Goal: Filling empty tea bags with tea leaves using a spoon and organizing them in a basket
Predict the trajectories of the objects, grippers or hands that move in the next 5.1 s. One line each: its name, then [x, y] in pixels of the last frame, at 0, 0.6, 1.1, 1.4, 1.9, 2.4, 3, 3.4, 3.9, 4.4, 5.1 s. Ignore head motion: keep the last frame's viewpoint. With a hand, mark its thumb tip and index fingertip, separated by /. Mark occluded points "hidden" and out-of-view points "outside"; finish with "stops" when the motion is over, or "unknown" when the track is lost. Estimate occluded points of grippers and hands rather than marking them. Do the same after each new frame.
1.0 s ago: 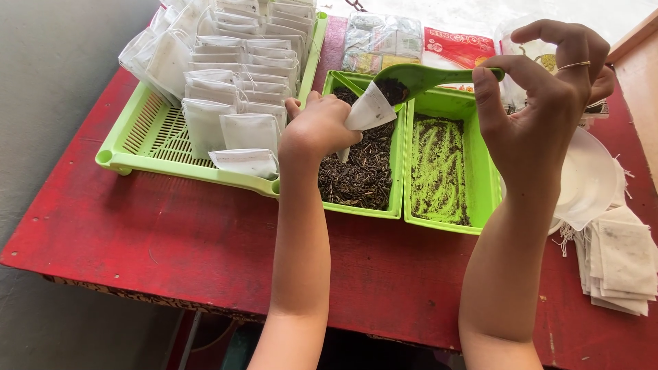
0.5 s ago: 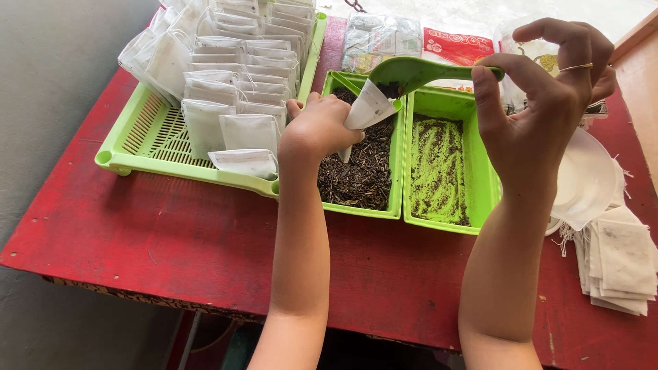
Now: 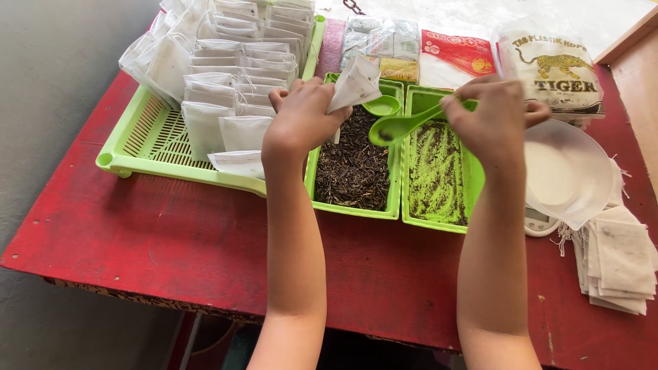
white tea bag: [355, 85] [399, 74] [414, 92] [420, 64] [428, 60] [418, 61] [409, 77] [420, 86] [416, 91] [540, 117] [570, 149]
green plastic soup spoon: [408, 124] [370, 154] stops
left hand: [348, 106]/[340, 108] [398, 106]/[380, 78] [408, 133]/[400, 115] [412, 114]/[391, 100] [396, 106]/[393, 90] [384, 114]/[380, 102] [404, 97]/[385, 101] [399, 94]/[408, 89] [397, 94]/[391, 102] [521, 113]/[515, 116] [551, 136]/[548, 136]
right hand: [442, 100]/[452, 101] [405, 91]/[408, 78] [441, 84]/[448, 87] [447, 94]/[452, 53] [415, 114]/[424, 94] [387, 108]/[405, 103] [397, 103]/[404, 91] [423, 98]/[429, 87] [430, 97]/[433, 86] [568, 115]/[577, 106] [601, 156]/[604, 156]

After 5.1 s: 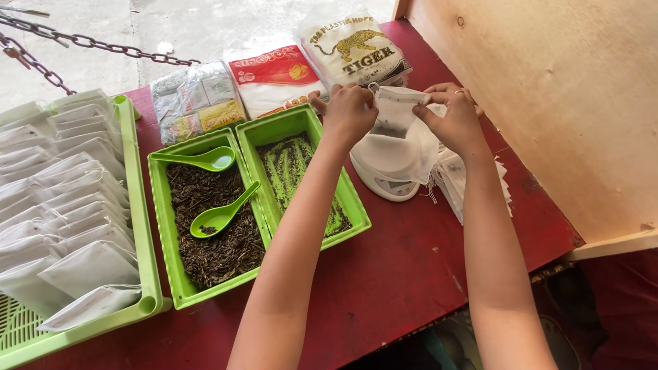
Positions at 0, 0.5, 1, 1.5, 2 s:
left hand: [374, 110]/[374, 111] [365, 106]/[365, 102] [363, 102]/[367, 91] [374, 91]/[368, 89] [380, 94]/[374, 98]
right hand: [414, 110]/[418, 109] [426, 104]/[430, 87] [436, 111]/[434, 104] [417, 103]/[422, 90] [413, 95]/[415, 88]

